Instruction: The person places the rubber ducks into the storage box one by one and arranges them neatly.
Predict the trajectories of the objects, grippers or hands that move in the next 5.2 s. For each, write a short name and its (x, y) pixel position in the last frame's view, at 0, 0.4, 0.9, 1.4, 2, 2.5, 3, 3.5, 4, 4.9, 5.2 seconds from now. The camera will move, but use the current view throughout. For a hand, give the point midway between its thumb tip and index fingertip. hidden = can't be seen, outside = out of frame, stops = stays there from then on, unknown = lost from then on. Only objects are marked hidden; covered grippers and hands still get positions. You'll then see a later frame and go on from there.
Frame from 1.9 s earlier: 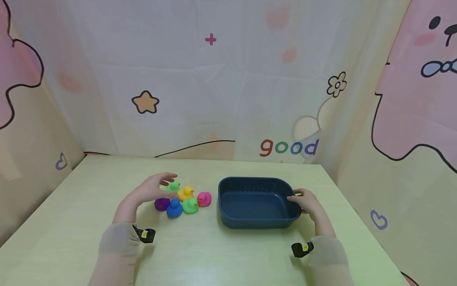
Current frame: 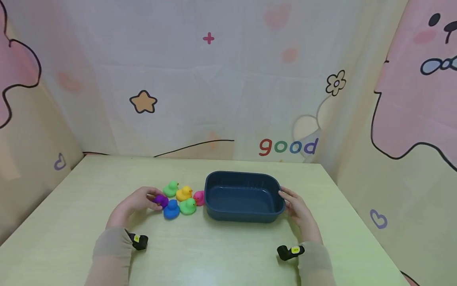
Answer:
purple rubber duck: (161, 201) (157, 193) (173, 177) (206, 171) (244, 176) (262, 184) (265, 189) (261, 193) stops
left hand: (171, 199) (168, 191) (181, 174) (211, 169) (248, 173) (265, 180) (267, 187) (263, 192) (259, 190) (229, 181) (210, 178)

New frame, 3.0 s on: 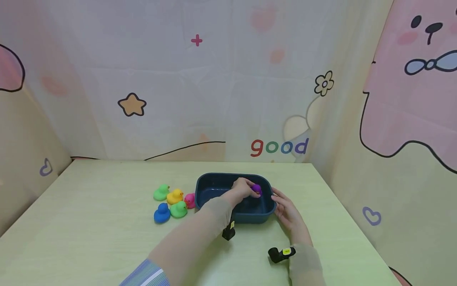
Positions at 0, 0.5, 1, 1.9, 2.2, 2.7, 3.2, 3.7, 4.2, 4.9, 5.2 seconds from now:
left hand: (258, 188) (255, 193) (251, 190) (220, 182) (201, 180) (181, 188) (174, 203) (171, 206) (168, 202) stops

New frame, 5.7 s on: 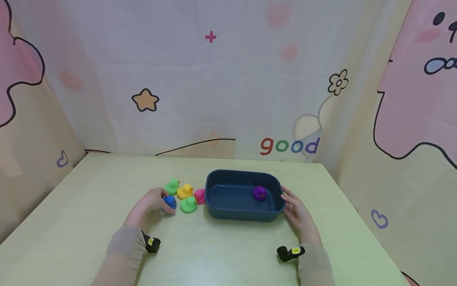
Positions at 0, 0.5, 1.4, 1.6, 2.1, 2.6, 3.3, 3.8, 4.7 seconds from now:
blue rubber duck: (169, 203) (169, 202) (165, 189) (164, 189) (166, 184) (179, 181) (223, 172) (244, 178) (246, 187)
left hand: (177, 201) (178, 198) (173, 186) (172, 185) (173, 180) (186, 177) (227, 169) (248, 175) (249, 185)

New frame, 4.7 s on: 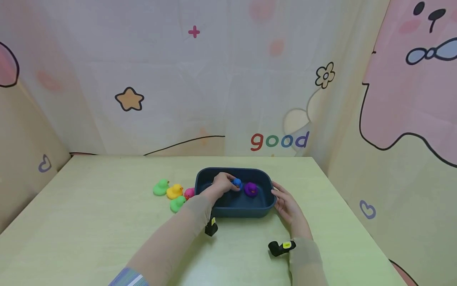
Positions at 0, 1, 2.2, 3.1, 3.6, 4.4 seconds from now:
left hand: (240, 182) (235, 182) (174, 172) (170, 182) (167, 181) (166, 185)

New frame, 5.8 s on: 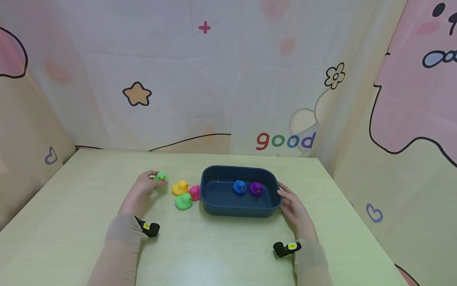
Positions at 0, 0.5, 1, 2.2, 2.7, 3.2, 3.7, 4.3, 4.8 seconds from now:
green rubber duck: (161, 178) (164, 174) (176, 172) (223, 171) (227, 182) (226, 185) stops
left hand: (171, 177) (173, 172) (184, 169) (228, 168) (232, 179) (229, 183) (229, 185) (223, 175) (202, 168)

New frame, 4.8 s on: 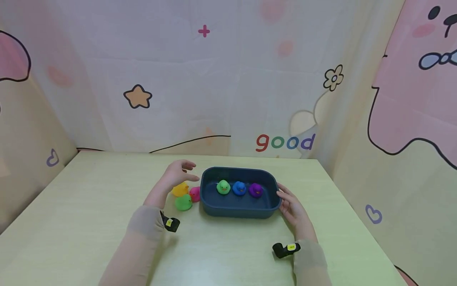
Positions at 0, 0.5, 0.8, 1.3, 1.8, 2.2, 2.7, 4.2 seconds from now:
yellow rubber duck: (181, 190) (181, 190) (181, 190) (181, 189) (179, 188) (174, 186) (174, 189) (173, 178)
left hand: (202, 170) (191, 177) (191, 181) (191, 185) (189, 184) (183, 182) (181, 185) (181, 176)

